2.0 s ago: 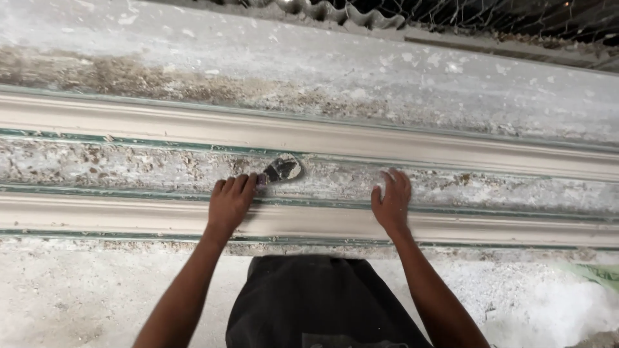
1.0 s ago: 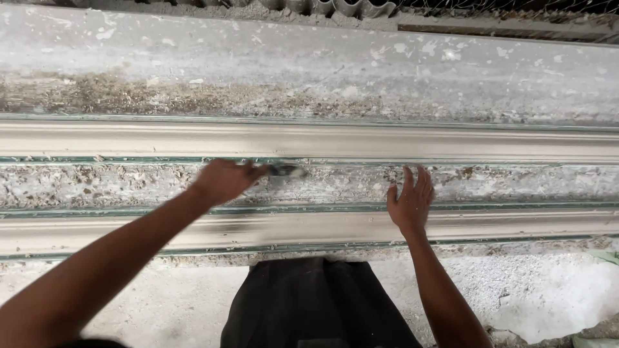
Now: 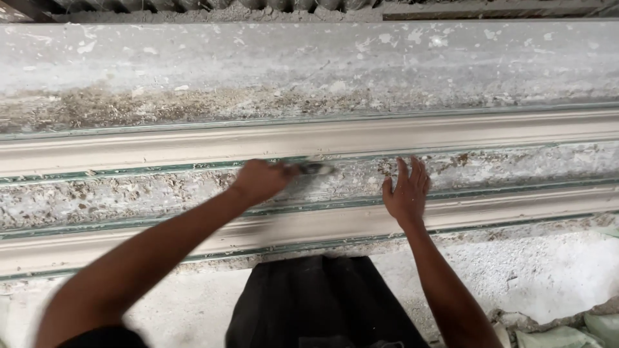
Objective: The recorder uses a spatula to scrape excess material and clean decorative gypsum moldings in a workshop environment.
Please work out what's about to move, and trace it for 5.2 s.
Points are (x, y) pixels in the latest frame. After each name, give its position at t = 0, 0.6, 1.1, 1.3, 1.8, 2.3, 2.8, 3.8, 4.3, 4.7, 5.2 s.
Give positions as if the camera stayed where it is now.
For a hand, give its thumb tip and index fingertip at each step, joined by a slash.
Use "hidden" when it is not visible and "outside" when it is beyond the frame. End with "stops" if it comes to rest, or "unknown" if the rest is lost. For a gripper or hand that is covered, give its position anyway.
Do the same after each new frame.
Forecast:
metal spatula with dark handle: (305, 169) (318, 155) (340, 153) (300, 161) (300, 165) (302, 165) (314, 163) (311, 150) (327, 148) (342, 159) (363, 166)
left hand: (278, 173)/(296, 166) (301, 165)/(299, 160) (324, 164)/(322, 157) (285, 172)/(293, 158) (270, 171)/(282, 165) (271, 171)/(286, 164) (286, 171)/(297, 165) (295, 160)/(296, 153) (308, 160)/(317, 149) (310, 167)/(332, 155) (358, 185)/(352, 164)
right hand: (388, 178)/(399, 159) (388, 177)/(398, 156) (389, 177)/(399, 156) (391, 175)/(399, 156) (389, 174)/(397, 155) (388, 174)/(396, 155) (390, 172)/(397, 153) (393, 171)/(400, 153) (392, 170)/(399, 151) (388, 170)/(397, 151) (457, 182)/(468, 163)

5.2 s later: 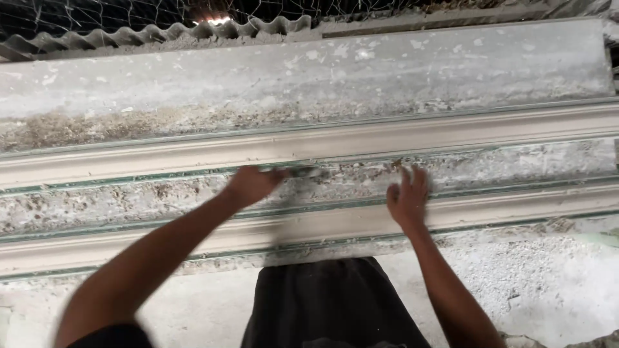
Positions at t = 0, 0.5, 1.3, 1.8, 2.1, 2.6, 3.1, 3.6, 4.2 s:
metal spatula with dark handle: (293, 172) (305, 167) (262, 165) (314, 161) (284, 168) (326, 164) (339, 152) (350, 150) (332, 165)
left hand: (284, 190)/(286, 171) (279, 173)/(296, 166) (247, 174)/(247, 168) (302, 169)/(305, 160) (257, 179)/(270, 166) (302, 174)/(317, 163) (317, 146)/(317, 152) (330, 144)/(331, 149) (315, 172)/(325, 165)
right hand: (393, 186)/(401, 167) (408, 178)/(417, 161) (408, 176)/(416, 158) (408, 175)/(416, 158) (408, 175)/(416, 157) (406, 174)/(414, 156) stops

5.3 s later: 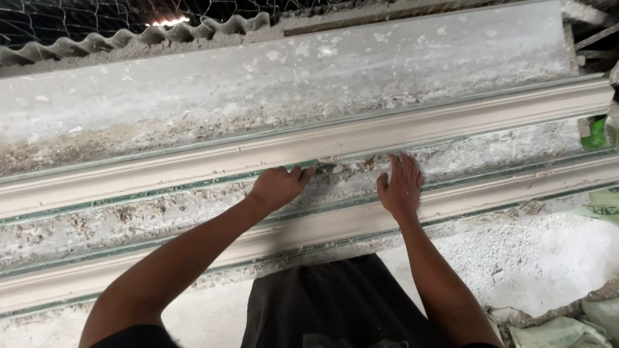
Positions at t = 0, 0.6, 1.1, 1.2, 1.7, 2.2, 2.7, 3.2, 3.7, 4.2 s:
metal spatula with dark handle: (318, 168) (321, 167) (320, 165) (305, 168) (309, 160) (302, 162) (322, 155) (343, 150) (352, 148) (351, 161)
left hand: (291, 179)/(310, 168) (295, 175)/(311, 164) (295, 178)/(307, 168) (290, 179)/(300, 165) (291, 173)/(294, 161) (278, 173)/(291, 163) (300, 165)/(315, 155) (324, 160)/(335, 150) (334, 157)/(342, 152) (327, 167)/(341, 161)

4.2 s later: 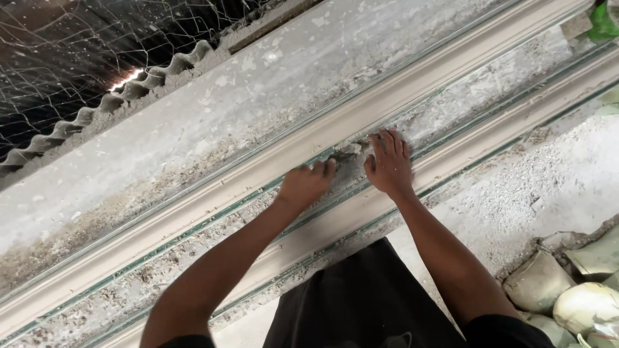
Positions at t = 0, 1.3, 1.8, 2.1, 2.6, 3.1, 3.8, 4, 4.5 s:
metal spatula with dark handle: (339, 158) (343, 144) (356, 156) (372, 159) (374, 154) (384, 147) (368, 155) (389, 140) (364, 144)
left hand: (318, 172)/(329, 161) (336, 152)/(328, 148) (336, 176)/(344, 163) (355, 176)/(366, 163) (357, 169)/(368, 157) (368, 161)/(376, 151) (352, 169)/(366, 156) (370, 154)/(379, 142) (358, 157)/(350, 150)
right hand: (370, 155)/(370, 135) (419, 142)/(410, 126) (468, 105)/(469, 90) (456, 112)/(466, 93) (457, 110)/(466, 92) (460, 110)/(470, 91) (456, 113)/(468, 95) stops

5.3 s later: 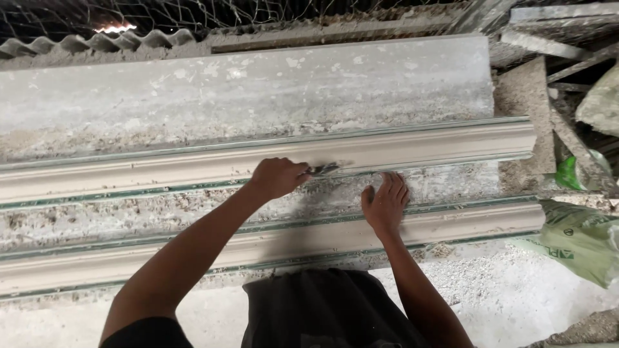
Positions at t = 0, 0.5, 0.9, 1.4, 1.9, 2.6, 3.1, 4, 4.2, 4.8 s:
metal spatula with dark handle: (317, 169) (276, 177) (285, 172) (284, 169) (348, 138) (484, 94) (461, 92) (409, 85) (305, 95) (276, 161)
left hand: (305, 177)/(305, 169) (260, 185)/(257, 181) (273, 178)/(267, 174) (271, 175)/(266, 170) (335, 148)/(342, 134) (472, 97)/(473, 99) (456, 97)/(452, 99) (400, 93)/(404, 80) (290, 106)/(293, 93) (258, 172)/(264, 162)
right hand: (369, 187)/(382, 171) (368, 186)/(380, 172) (369, 186)/(381, 172) (369, 185)/(381, 172) (431, 195)/(448, 181) (439, 193)/(454, 184) (440, 191)/(453, 184) (437, 189)/(448, 183) (433, 190)/(444, 184) (386, 174)/(398, 158)

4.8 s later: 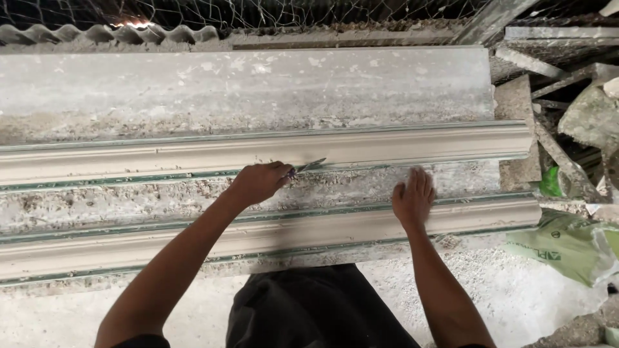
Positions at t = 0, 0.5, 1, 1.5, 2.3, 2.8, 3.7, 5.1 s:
metal spatula with dark handle: (302, 168) (313, 165) (315, 162) (315, 161) (299, 174) (308, 173) (315, 170) (327, 162)
left hand: (285, 179)/(289, 169) (297, 169)/(301, 169) (298, 168)/(302, 166) (299, 165)/(305, 165) (270, 181)/(287, 172) (280, 179)/(298, 171) (290, 176)/(305, 168) (312, 166)/(314, 164)

